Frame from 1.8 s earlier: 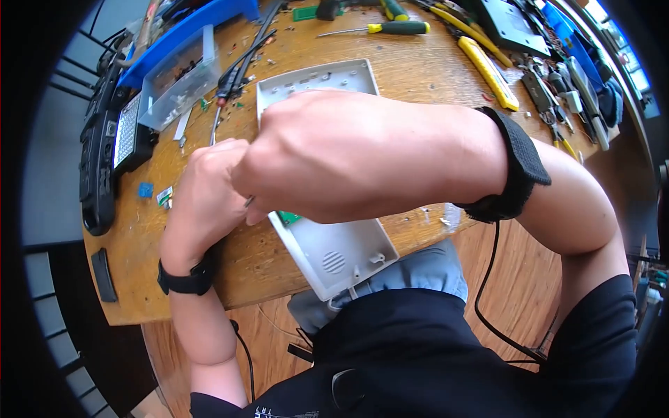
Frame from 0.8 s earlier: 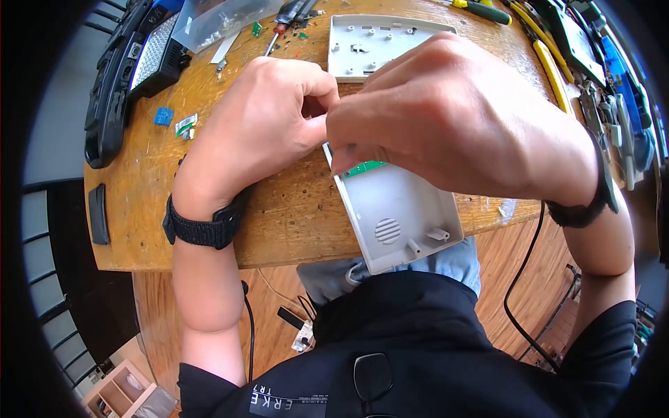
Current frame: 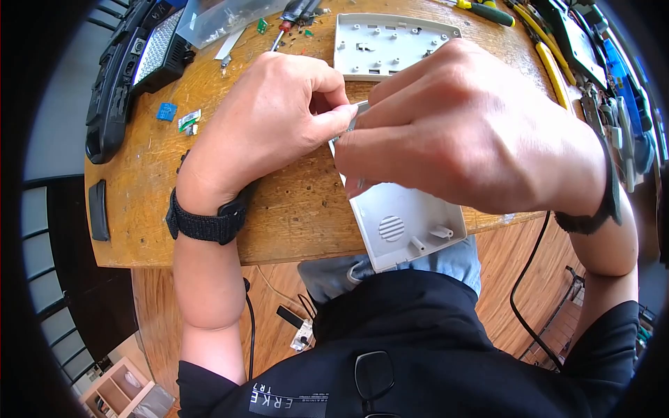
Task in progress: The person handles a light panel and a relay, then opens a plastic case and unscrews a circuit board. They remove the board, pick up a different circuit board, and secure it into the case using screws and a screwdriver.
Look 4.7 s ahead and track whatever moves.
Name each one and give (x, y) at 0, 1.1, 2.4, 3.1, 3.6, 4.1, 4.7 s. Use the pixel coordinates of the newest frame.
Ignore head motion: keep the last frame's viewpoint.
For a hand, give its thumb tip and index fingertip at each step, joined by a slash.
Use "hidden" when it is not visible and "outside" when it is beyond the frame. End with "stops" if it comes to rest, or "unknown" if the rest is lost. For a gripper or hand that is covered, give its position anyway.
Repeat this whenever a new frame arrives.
silver hex key: (359, 183) (322, 145) hidden hidden hidden hidden hidden
white plastic case with green circuit board: (399, 201) (385, 223) (402, 196) (416, 244) (396, 231) (376, 219) (388, 197)
left hand: (349, 109)/(334, 101) (349, 132)/(336, 97) (353, 128)/(325, 108) (332, 119)/(327, 80) (299, 135)/(298, 76) (352, 106)/(335, 105) (345, 110)/(329, 107)
right hand: (381, 203)/(364, 170) (375, 145)/(381, 142) (396, 131)/(350, 128) (411, 121)/(406, 117) (390, 125)/(411, 119) (372, 170)/(425, 173) (345, 152)/(390, 153)

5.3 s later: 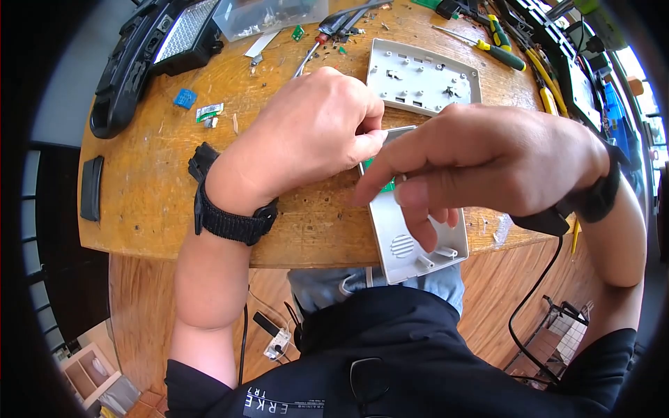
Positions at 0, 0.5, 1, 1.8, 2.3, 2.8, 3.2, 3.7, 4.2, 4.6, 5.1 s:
silver hex key: (398, 180) (432, 180) (406, 159) (390, 186) (387, 188) (385, 191) (388, 173) (409, 192) (395, 192) (383, 193) (366, 193)
left hand: (374, 130)/(361, 128) (371, 130)/(357, 123) (373, 133)/(357, 124) (373, 134)/(356, 123) (367, 138)/(359, 129) (371, 131)/(356, 120) (366, 138)/(360, 130) (370, 136)/(359, 129) (369, 137)/(361, 129) (364, 150)/(362, 121) (366, 136)/(359, 114)
right hand: (408, 194)/(377, 197) (440, 196)/(421, 212) (447, 180)/(423, 181) (419, 199)/(414, 212) (418, 206)/(415, 213) (418, 212)/(410, 218) (384, 194)/(381, 202) (403, 237)/(396, 207) (387, 263)/(380, 217) (353, 197)/(372, 187) (362, 159)/(351, 165)

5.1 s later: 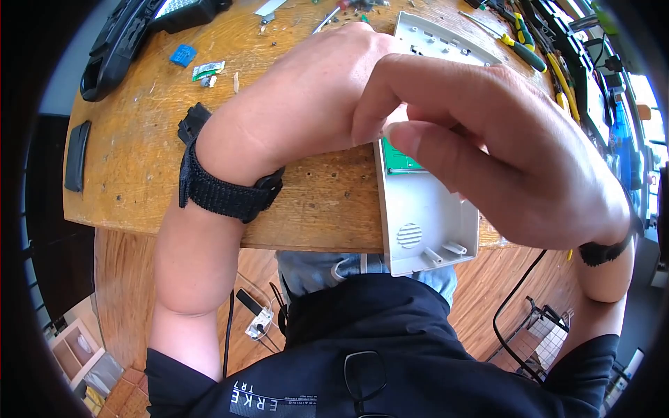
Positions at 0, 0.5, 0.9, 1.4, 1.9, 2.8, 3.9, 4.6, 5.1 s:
silver hex key: (402, 169) (417, 170) (428, 170) (440, 171) (418, 168) hidden (402, 168) (418, 170) (430, 172)
left hand: (389, 108)/(384, 84) (394, 126)/(383, 96) (400, 123)/(385, 101) (401, 117)/(384, 94) (397, 112)/(385, 106) (392, 114)/(381, 98) (397, 112)/(380, 90) (397, 114)/(384, 101) (393, 110)/(383, 102)
right hand: (405, 127)/(385, 134) (397, 121)/(396, 140) (419, 157)/(431, 168) (433, 148)/(444, 157) (448, 141)/(448, 153) (404, 143)/(417, 141) (395, 158)/(473, 197) (409, 161)/(417, 165) (434, 184)/(416, 192)

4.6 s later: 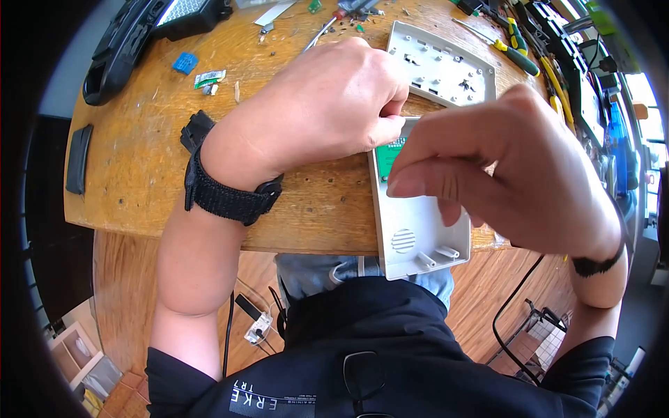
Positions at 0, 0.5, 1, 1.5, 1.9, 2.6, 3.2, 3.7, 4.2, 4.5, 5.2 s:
silver hex key: (408, 176) (418, 178) (415, 191) (410, 187) hidden hidden (530, 95) (503, 89) stops
green and yellow screwdriver: (508, 52) (508, 52) (508, 52) (508, 52) (508, 52) (508, 52) (508, 52) (508, 52) (557, 40) hidden outside
white plastic case with green circuit board: (420, 203) (421, 202) (422, 201) (421, 202) (420, 202) (421, 199) (431, 194) (433, 192) (427, 185) (423, 180) (417, 166)
left hand: (390, 122)/(378, 110) (386, 118)/(377, 110) (380, 132)/(382, 104) (382, 129)/(383, 102) (383, 131)/(381, 107) (395, 124)/(379, 113) (402, 121)/(385, 115) (405, 122)/(386, 116) (394, 112)/(381, 106) (393, 109)/(376, 107) (375, 102)/(375, 92)
right hand: (398, 166)/(407, 170) (421, 187)/(407, 196) (428, 230)/(400, 199) (412, 243)/(409, 198) (376, 225)/(408, 183) (428, 241)/(452, 205) (551, 116)/(547, 108) (526, 114)/(526, 109) (528, 80)/(537, 69) (601, 31)/(602, 33) outside

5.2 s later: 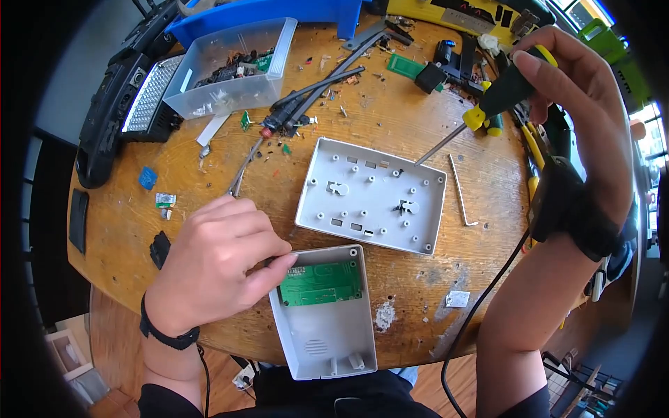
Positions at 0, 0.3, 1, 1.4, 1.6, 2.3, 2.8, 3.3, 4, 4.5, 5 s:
green and yellow screwdriver: (493, 101) (475, 103) (477, 120) (472, 119) (470, 119) (523, 123) (543, 137) (546, 136) (553, 140) (555, 139) (540, 155)
small black screw: (398, 172) (396, 173) (396, 184) (396, 184) (396, 184) (396, 184) hidden hidden (324, 249) (336, 255) (300, 235)
left hand: (282, 258)/(277, 253) (279, 259)/(276, 253) (280, 259)/(275, 254) (281, 259)/(277, 253) (281, 260)/(277, 255) (324, 249)/(320, 227) (404, 213)/(408, 198) (404, 206)/(403, 199) (311, 283)/(295, 254) (318, 289)/(304, 265) (285, 271)/(274, 248)
right hand: (522, 63)/(517, 59) (500, 64)/(499, 60) (503, 73)/(504, 69) (498, 76)/(498, 76) (495, 75)/(495, 77) (549, 73)/(551, 95) (586, 105)/(580, 113) (589, 131)/(581, 123) (606, 113)/(596, 105) (604, 114)/(595, 101) (604, 110)/(594, 86)

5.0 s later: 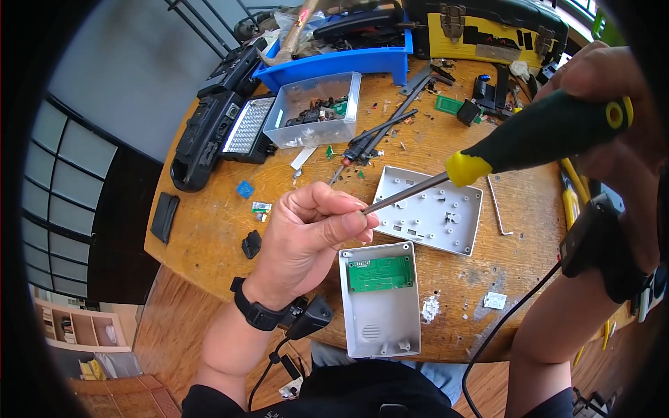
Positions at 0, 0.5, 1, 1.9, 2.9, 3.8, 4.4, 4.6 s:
green and yellow screwdriver: (502, 153) (463, 182) (427, 229) (320, 250) (337, 293) (389, 264) (412, 247) (413, 249)
small black screw: (364, 212) (383, 250) hidden hidden hidden hidden hidden hidden
white plastic case with green circuit board: (380, 301) (380, 301) (380, 301) (384, 334) (385, 344) (387, 306) (382, 298) (380, 297)
left hand: (353, 227)/(348, 212) (380, 256)/(376, 237) (393, 288)/(397, 270) (399, 271)/(402, 259) (404, 275)/(409, 252) (389, 261)/(393, 228) (370, 244)/(368, 235) (369, 245)/(367, 237)
right hand: (536, 105)/(544, 88) (492, 141)/(506, 99) (430, 233)/(442, 173) (394, 269)/(395, 221) (396, 272)/(390, 223) (409, 262)/(402, 199) (433, 270)/(414, 205) (438, 272)/(411, 212)

